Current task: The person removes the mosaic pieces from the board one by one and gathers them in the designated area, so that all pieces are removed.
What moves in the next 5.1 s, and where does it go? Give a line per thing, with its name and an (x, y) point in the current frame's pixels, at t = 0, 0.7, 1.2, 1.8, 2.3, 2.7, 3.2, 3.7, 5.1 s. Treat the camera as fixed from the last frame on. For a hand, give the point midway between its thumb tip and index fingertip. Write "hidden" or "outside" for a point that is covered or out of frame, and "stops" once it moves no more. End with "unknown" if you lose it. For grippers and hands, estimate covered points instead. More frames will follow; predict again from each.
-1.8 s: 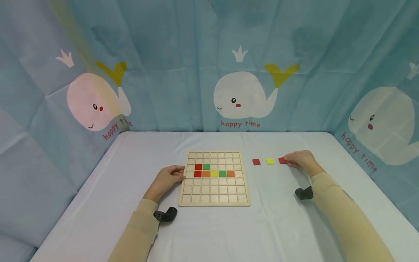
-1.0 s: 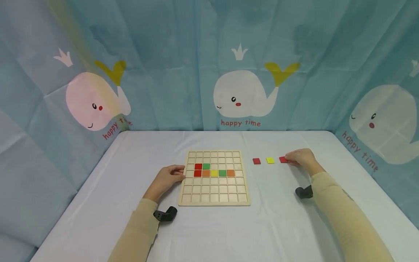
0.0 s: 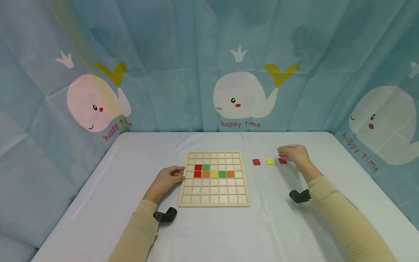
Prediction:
green square tile: (206, 167) (206, 167) (206, 167) (206, 167) (206, 167) (206, 167) (206, 167) (205, 167) (217, 161)
right hand: (277, 149) (249, 152) (236, 155) (224, 158) (214, 160) (208, 163) (205, 165) (203, 166) (215, 158)

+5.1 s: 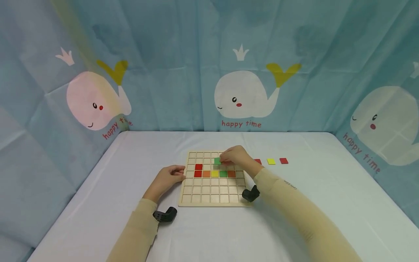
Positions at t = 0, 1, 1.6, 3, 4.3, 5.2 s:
green square tile: (217, 161) (250, 157) (271, 157) (293, 159) hidden (293, 160)
right hand: (216, 158) (249, 154) (272, 155) (296, 156) (266, 150) (223, 154)

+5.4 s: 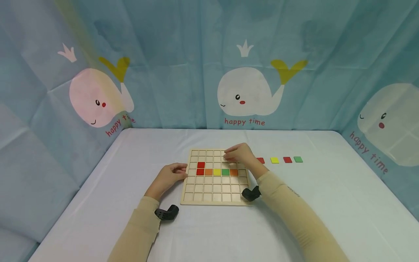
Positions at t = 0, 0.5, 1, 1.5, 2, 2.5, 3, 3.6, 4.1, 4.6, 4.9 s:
red square tile: (201, 165) (201, 165) (201, 165) (201, 165) (200, 165) (200, 164) (214, 160) (233, 160) (244, 159) (259, 158) (268, 157)
right hand: (220, 154) (207, 159) (200, 162) (198, 164) (197, 163) (197, 162) (211, 159) (231, 158) (242, 156) (258, 154) (267, 153)

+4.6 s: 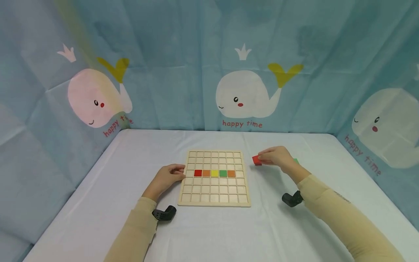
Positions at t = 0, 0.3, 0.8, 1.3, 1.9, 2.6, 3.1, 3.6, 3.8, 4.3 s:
red square tile: (256, 159) (265, 158) (275, 159) (286, 157) (299, 157) (306, 161) stops
right hand: (255, 156) (264, 155) (275, 155) (288, 153) (301, 153) (310, 158) unknown

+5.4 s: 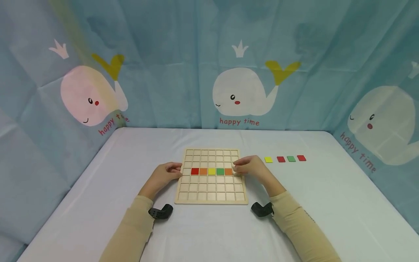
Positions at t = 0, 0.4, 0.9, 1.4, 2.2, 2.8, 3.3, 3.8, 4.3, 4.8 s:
orange square tile: (228, 172) (228, 172) (228, 172) (228, 171) (228, 171) (228, 171) (228, 171) (244, 170) (258, 170) (258, 171)
right hand: (230, 167) (229, 170) (227, 171) (227, 172) (227, 170) (226, 170) (227, 170) (242, 170) (256, 170) (257, 170)

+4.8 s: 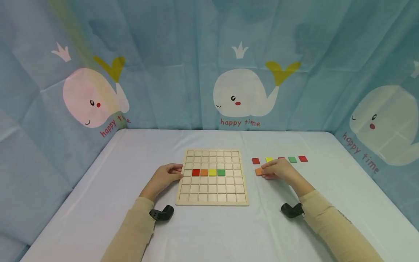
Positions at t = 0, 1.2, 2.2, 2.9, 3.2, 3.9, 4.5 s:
right hand: (258, 171) (241, 167) (224, 172) stops

